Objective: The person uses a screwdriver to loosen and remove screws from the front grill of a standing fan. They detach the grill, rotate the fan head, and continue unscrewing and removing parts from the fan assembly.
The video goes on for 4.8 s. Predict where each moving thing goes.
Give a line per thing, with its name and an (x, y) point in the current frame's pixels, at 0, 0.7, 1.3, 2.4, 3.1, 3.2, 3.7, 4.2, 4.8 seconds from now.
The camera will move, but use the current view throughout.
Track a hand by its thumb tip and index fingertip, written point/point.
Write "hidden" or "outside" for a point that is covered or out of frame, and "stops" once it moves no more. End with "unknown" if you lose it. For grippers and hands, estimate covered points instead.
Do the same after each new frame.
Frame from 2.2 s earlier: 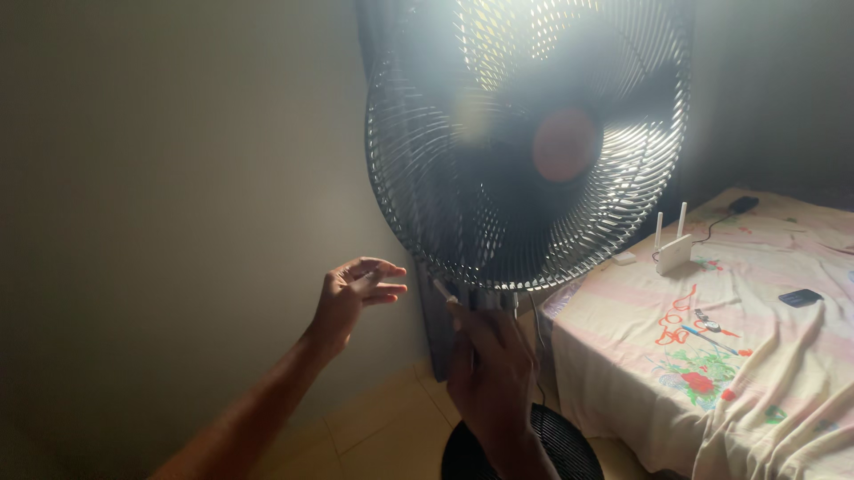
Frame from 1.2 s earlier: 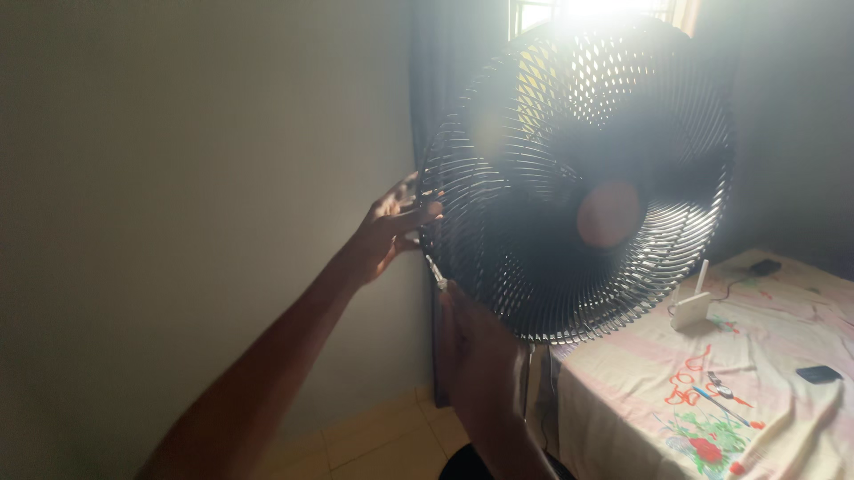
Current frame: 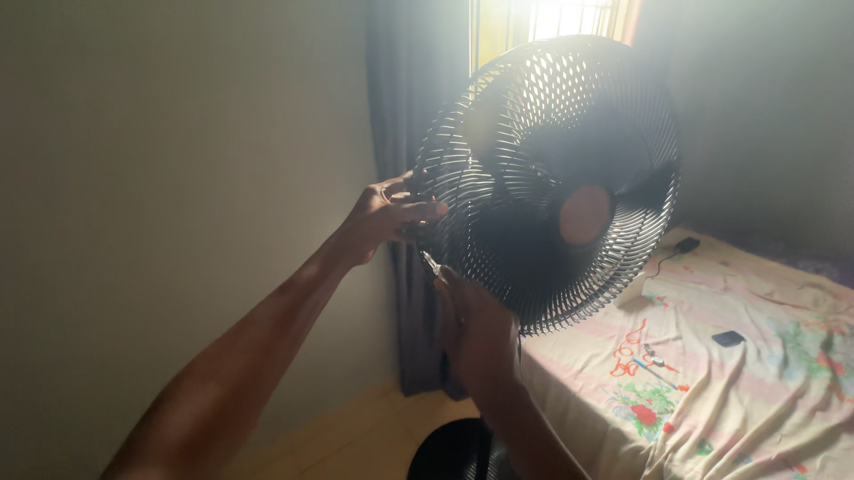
black standing fan: (544, 220) (539, 226) (541, 223) (542, 222) (557, 186) (561, 176) (570, 141) (575, 168) (571, 186)
clear-handled screwdriver: (435, 268) (434, 265) (437, 264) (435, 265) (427, 263) (421, 253) (415, 240) (422, 272) (422, 269)
left hand: (439, 211)/(430, 172) (439, 209)/(411, 175) (439, 208)/(413, 173) (439, 208)/(412, 173) (455, 209)/(405, 176) (453, 198)/(400, 174) (457, 163)/(403, 152) (466, 176)/(415, 160) (463, 189)/(414, 170)
right hand: (443, 289)/(445, 270) (439, 284)/(440, 265) (449, 287)/(445, 267) (449, 283)/(444, 264) (434, 287)/(440, 284) (423, 278)/(432, 271) (418, 260)/(420, 262) (422, 274)/(423, 295) (415, 272)/(433, 277)

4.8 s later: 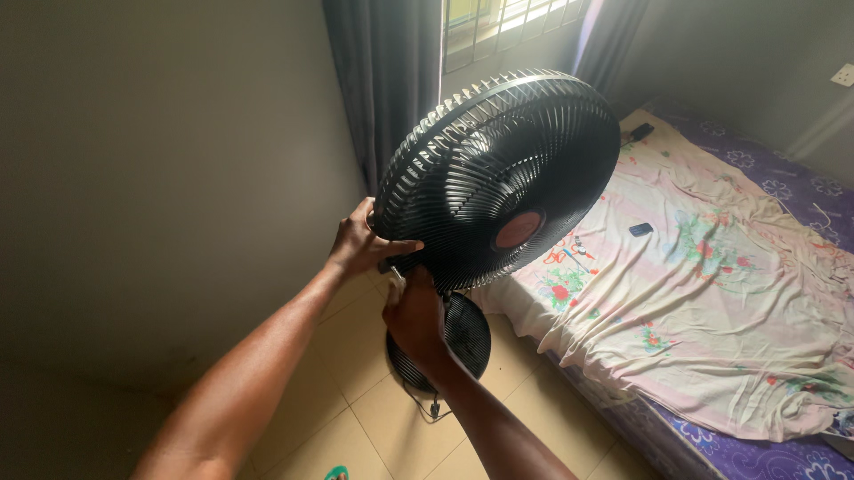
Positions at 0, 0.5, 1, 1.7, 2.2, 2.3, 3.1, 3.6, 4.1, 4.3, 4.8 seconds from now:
clear-handled screwdriver: (398, 279) (395, 279) (394, 276) (391, 280) (387, 281) (389, 283) (447, 312) (586, 331) (553, 306) (536, 302) (509, 292)
left hand: (419, 247)/(391, 210) (421, 249)/(392, 215) (419, 249)/(389, 210) (413, 252)/(388, 214) (413, 254)/(386, 216) (413, 254)/(385, 216) (413, 260)/(374, 214) (431, 324)/(380, 307) (477, 302)/(442, 294) (475, 293)/(453, 282) (467, 261)/(457, 244)
right hand: (394, 283)/(404, 282) (394, 281)/(396, 295) (393, 272)/(396, 289) (388, 276)/(392, 284) (387, 284)/(395, 282) (387, 281)/(393, 287) (446, 318)/(456, 319) (596, 340)/(580, 322) (562, 314)/(549, 293) (540, 309)/(533, 294) (515, 296)/(513, 289)

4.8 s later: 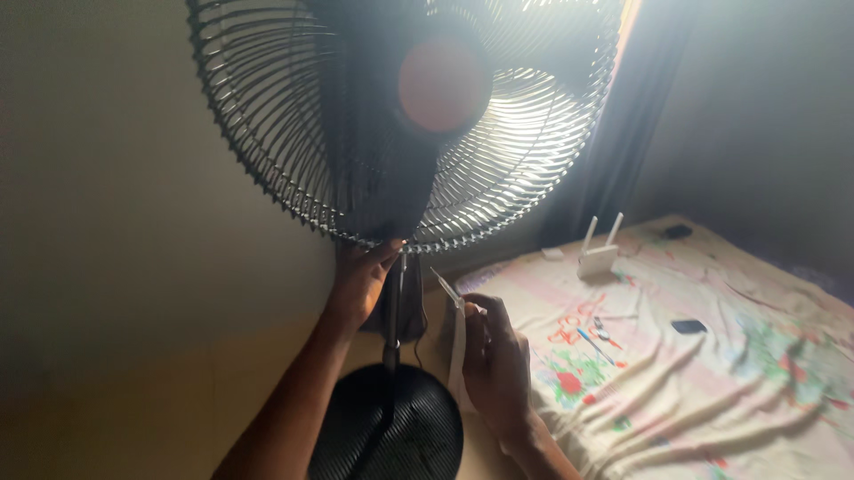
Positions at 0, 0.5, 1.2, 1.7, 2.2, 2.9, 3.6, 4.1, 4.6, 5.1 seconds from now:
black standing fan: (407, 140) (404, 117) (410, 123) (413, 126) (412, 129) (415, 130) (414, 132) (413, 133) (420, 129) (420, 132)
clear-handled screwdriver: (456, 301) (443, 291) (474, 275) (470, 263) (471, 263) (473, 260) (469, 246) (471, 238) (475, 238) (465, 235)
left hand: (395, 244)/(387, 219) (403, 217)/(396, 192) (400, 226)/(398, 211) (432, 224)/(427, 203) (434, 225)/(431, 210) (433, 223)/(435, 211) (432, 224)/(432, 214) (430, 220)/(432, 210) (437, 223)/(436, 206) (439, 226)/(430, 199)
right hand: (468, 310)/(467, 300) (455, 305)/(457, 288) (480, 289)/(482, 269) (475, 272)/(475, 255) (477, 272)/(478, 257) (477, 268)/(477, 256) (470, 245)/(482, 255) (471, 235)/(478, 251) (479, 227)/(476, 246) (470, 247)/(477, 246)

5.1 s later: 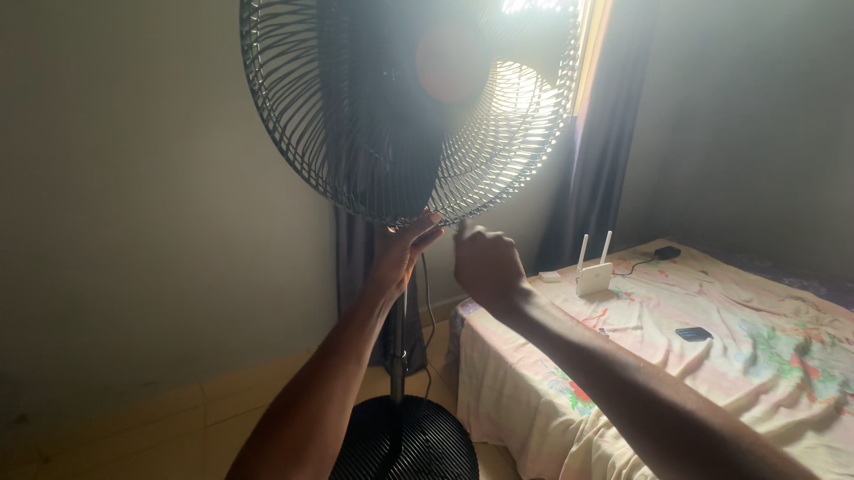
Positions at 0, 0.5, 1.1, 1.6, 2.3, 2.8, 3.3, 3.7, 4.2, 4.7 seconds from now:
black standing fan: (408, 127) (407, 129) (410, 125) (404, 127) (420, 104) (449, 29) (449, 22) (450, 11) (450, 22) outside
clear-handled screwdriver: (458, 232) (454, 233) (460, 228) (459, 235) (454, 260) (459, 274) (461, 270) (456, 278) (457, 282) (491, 295)
left hand: (431, 221)/(420, 200) (430, 223)/(423, 207) (430, 219)/(428, 208) (431, 221)/(427, 214) (425, 247)/(418, 232) (439, 249)/(431, 233) (440, 252)/(433, 236) (439, 254)/(432, 235) (441, 264)/(434, 249) (442, 293)/(439, 295)
right hand: (463, 243)/(471, 242) (460, 244)/(467, 240) (467, 244)/(472, 237) (461, 240)/(467, 240) (459, 261)/(456, 269) (462, 274)/(465, 287) (462, 278)/(466, 279) (463, 273)/(458, 288) (460, 272)/(453, 290) (494, 297)/(489, 315)

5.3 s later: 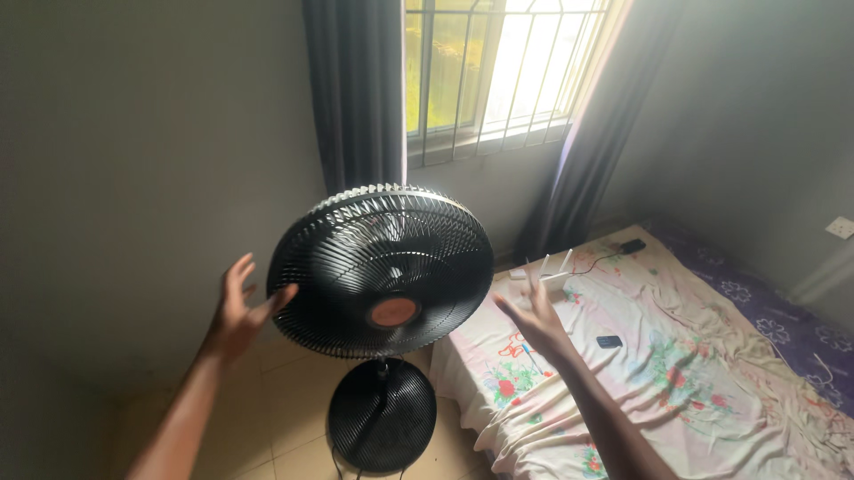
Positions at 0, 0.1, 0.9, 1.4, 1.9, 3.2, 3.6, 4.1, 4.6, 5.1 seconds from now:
black standing fan: (383, 300) (387, 290) (366, 279) (385, 275) (390, 269) (376, 278) (378, 283) (390, 284) (387, 291) (387, 291)
clear-handled screwdriver: (530, 279) (517, 233) (460, 184) (466, 179) (469, 179) (484, 209) (470, 214) (508, 282) (535, 341) (558, 467)
left hand: (289, 292)/(244, 259) (312, 261)/(268, 224) (318, 242)/(292, 206) (334, 249)/(296, 201) (338, 246)/(302, 176) (294, 243)/(262, 199) (312, 278)/(281, 212) (323, 285)/(274, 218) (316, 338)/(269, 286) outside
right hand: (501, 300)/(522, 286) (477, 266)/(514, 229) (420, 218)/(463, 182) (445, 225)/(471, 183) (455, 227)/(471, 182) (454, 255)/(487, 195) (439, 266)/(470, 205) (478, 312)/(503, 287) (507, 369)/(528, 340) (546, 479)/(550, 461)

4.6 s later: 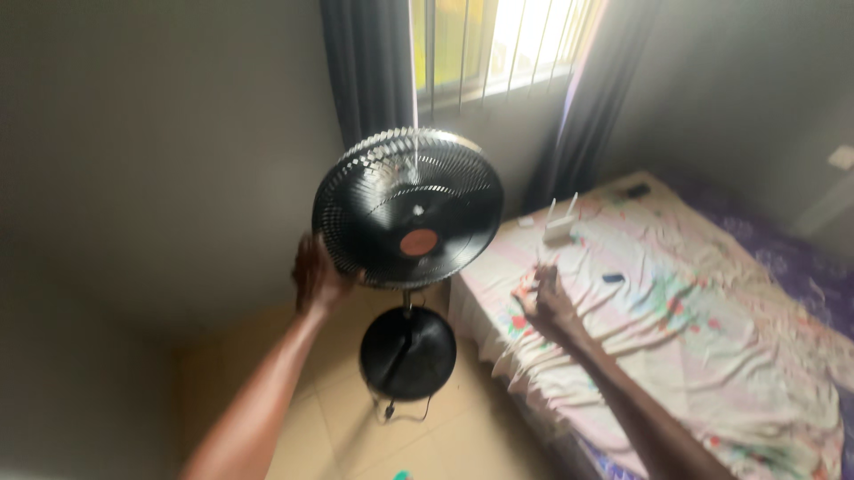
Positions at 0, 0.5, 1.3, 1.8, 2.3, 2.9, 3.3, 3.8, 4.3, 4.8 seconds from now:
black standing fan: (408, 240) (408, 240) (408, 240) (408, 240) (408, 240) (396, 222) (396, 226) (390, 222) stops
clear-handled screwdriver: (539, 271) (555, 361) (532, 463) outside (573, 427) (538, 300) (513, 280) (491, 259) (515, 299) (508, 303)
left hand: (364, 273)/(324, 233) (457, 427)/(428, 398) outside outside (423, 364)/(370, 302) (408, 169)/(354, 119) (413, 197)/(373, 129) (444, 252)/(435, 244) (420, 273)/(420, 276) (428, 318)/(418, 325)
right hand: (516, 293)/(533, 271) (546, 369)/(549, 359) outside/(539, 463) outside (580, 431)/(575, 431) (543, 311)/(539, 311) (516, 283)/(514, 284) (493, 268)/(492, 264) (517, 303)/(517, 306) (515, 312)/(513, 309)

